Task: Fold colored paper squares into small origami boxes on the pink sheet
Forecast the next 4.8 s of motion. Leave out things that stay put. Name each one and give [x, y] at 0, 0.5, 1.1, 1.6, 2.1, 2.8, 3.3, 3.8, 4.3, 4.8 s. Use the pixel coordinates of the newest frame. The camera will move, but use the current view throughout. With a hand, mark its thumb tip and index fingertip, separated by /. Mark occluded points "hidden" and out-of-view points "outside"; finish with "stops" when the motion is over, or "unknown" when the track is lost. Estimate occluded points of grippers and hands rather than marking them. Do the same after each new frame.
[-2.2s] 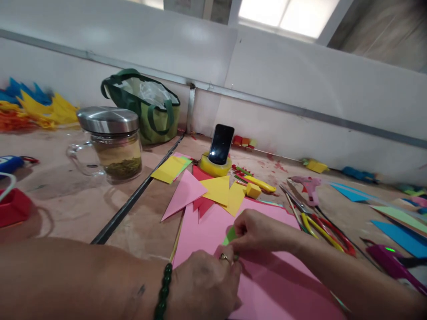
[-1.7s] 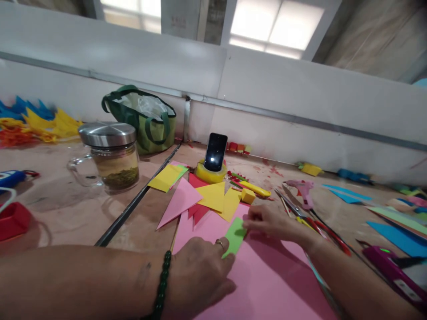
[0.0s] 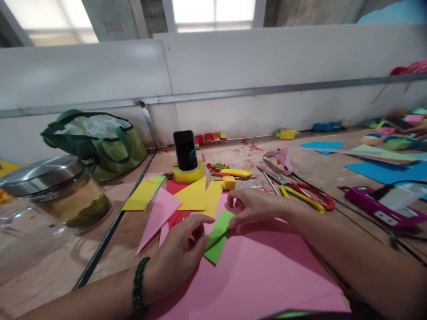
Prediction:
green folded paper: [219, 236] [216, 233] [213, 230] [212, 225] [211, 226] [211, 228] [207, 217] [209, 218] [219, 223] [216, 223]
left hand: [208, 235]/[215, 224] [202, 233]/[207, 212] [192, 239]/[210, 225] [212, 260]/[221, 255] [207, 266]/[216, 265] [207, 243]/[204, 215] [203, 213]/[204, 225] [209, 220]/[209, 226] [199, 231]/[212, 217] [198, 245]/[207, 244]
right hand: [230, 227]/[231, 209] [229, 222]/[232, 210] [227, 223]/[233, 209] [226, 226]/[233, 209] [229, 209]/[233, 202] [226, 214]/[224, 205] [222, 205]/[228, 203] [223, 204]/[228, 199] [236, 217]/[232, 208] [221, 217]/[226, 201]

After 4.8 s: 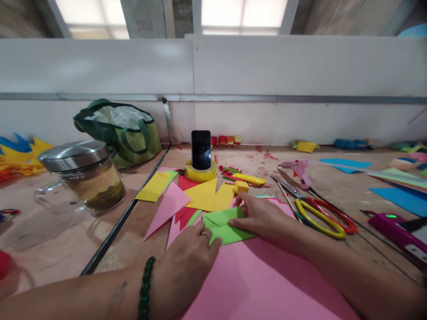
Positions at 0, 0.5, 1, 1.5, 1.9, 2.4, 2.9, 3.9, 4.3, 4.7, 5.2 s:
green folded paper: [226, 227] [223, 224] [230, 226] [232, 227] [218, 252] [224, 238] [229, 231] [225, 227] [225, 211] [225, 194] [224, 191]
left hand: [207, 246]/[215, 247] [208, 253]/[218, 255] [223, 249]/[222, 226] [205, 237]/[215, 240] [208, 228]/[213, 237] [193, 211]/[214, 209] [224, 261]/[221, 266] [215, 242]/[228, 219] [205, 226]/[228, 212] [224, 200]/[217, 195] [218, 201]/[222, 194]
right hand: [231, 222]/[237, 206] [227, 223]/[238, 207] [236, 215]/[244, 216] [245, 219]/[234, 212] [248, 225]/[226, 225] [251, 238]/[243, 243] [236, 243]/[228, 204] [235, 223]/[235, 222] [241, 223]/[224, 201] [237, 191]/[236, 194] [240, 201]/[238, 193]

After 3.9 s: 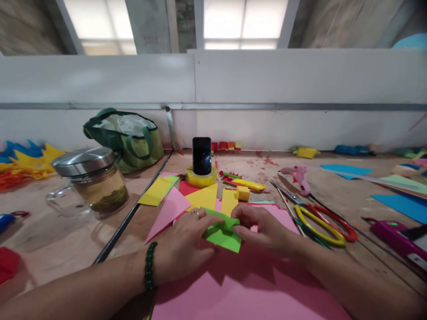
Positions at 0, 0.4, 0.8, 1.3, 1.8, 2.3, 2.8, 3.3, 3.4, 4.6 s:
green folded paper: [223, 231] [223, 215] [224, 199] [223, 196] [224, 191] [224, 188] [222, 191] [223, 193] [223, 194] [222, 197]
left hand: [214, 246]/[226, 223] [204, 230]/[227, 217] [222, 205]/[216, 199] [216, 206]/[221, 199] [222, 205]/[223, 198] [219, 196]/[220, 198] [217, 195]/[206, 193] [217, 192]/[215, 187] [218, 192]/[218, 196] [215, 196]/[214, 200]
right hand: [233, 228]/[233, 227] [238, 227]/[222, 206] [234, 196]/[234, 199] [238, 206]/[236, 198] [235, 205]/[230, 195] [233, 201]/[228, 196] [228, 200]/[233, 193] [230, 194]/[226, 191] [229, 195]/[226, 192] [229, 201]/[227, 196]

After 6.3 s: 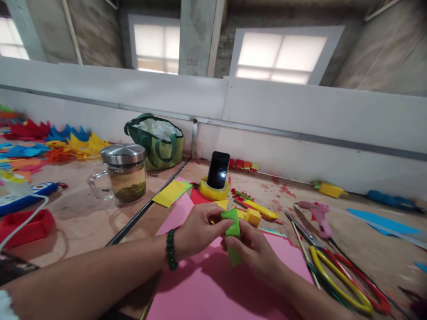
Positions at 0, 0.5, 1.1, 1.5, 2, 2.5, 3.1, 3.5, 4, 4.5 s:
green folded paper: [232, 234] [233, 233] [234, 236] [239, 238] [238, 231] [239, 238] [242, 237] [242, 237] [238, 239] [238, 239]
left hand: [234, 222]/[231, 230] [233, 222]/[239, 230] [235, 225]/[245, 231] [236, 227]/[233, 217] [236, 227]/[236, 228] [238, 234]/[240, 240] [237, 236]/[236, 244] [238, 238]/[235, 246] [231, 231]/[241, 233] [234, 238]/[239, 243]
right hand: [226, 237]/[224, 231] [226, 238]/[226, 238] [227, 241]/[227, 245] [237, 237]/[233, 226] [242, 234]/[242, 234] [243, 238]/[241, 233] stops

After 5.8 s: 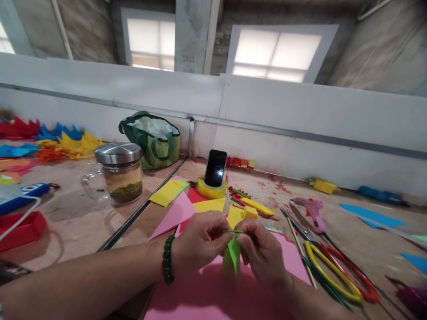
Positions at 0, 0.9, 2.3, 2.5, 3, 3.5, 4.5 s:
green folded paper: [232, 251] [240, 250] [231, 242] [230, 241] [229, 243] [229, 240] [225, 229]
left hand: [235, 233]/[228, 243] [238, 241]/[238, 241] [234, 228]/[237, 236] [231, 226]/[232, 235] [233, 229]/[231, 229] [229, 224]/[224, 235] [228, 220]/[227, 232]
right hand: [240, 232]/[239, 240] [247, 224]/[243, 232] [244, 233]/[240, 230] [242, 233]/[238, 228] [236, 232]/[236, 229] [234, 230]/[238, 225] [228, 224]/[226, 222]

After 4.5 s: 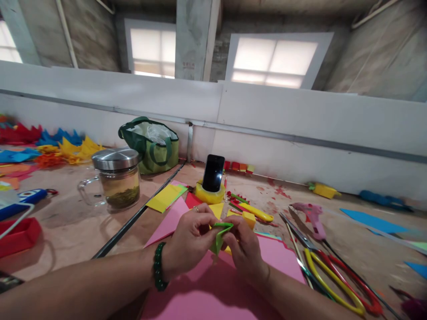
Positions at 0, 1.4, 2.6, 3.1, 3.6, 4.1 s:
green folded paper: [220, 236] [221, 250] [226, 247] [217, 251] [225, 240] [231, 236]
left hand: [223, 227]/[222, 240] [227, 225]/[226, 236] [229, 228]/[238, 226] [224, 223]/[224, 197] [235, 244]/[232, 248] [242, 258]/[240, 258]
right hand: [224, 231]/[221, 229] [226, 229]/[223, 240] [231, 226]/[223, 236] [222, 220]/[225, 229] [229, 208]/[232, 219] [236, 202]/[238, 214]

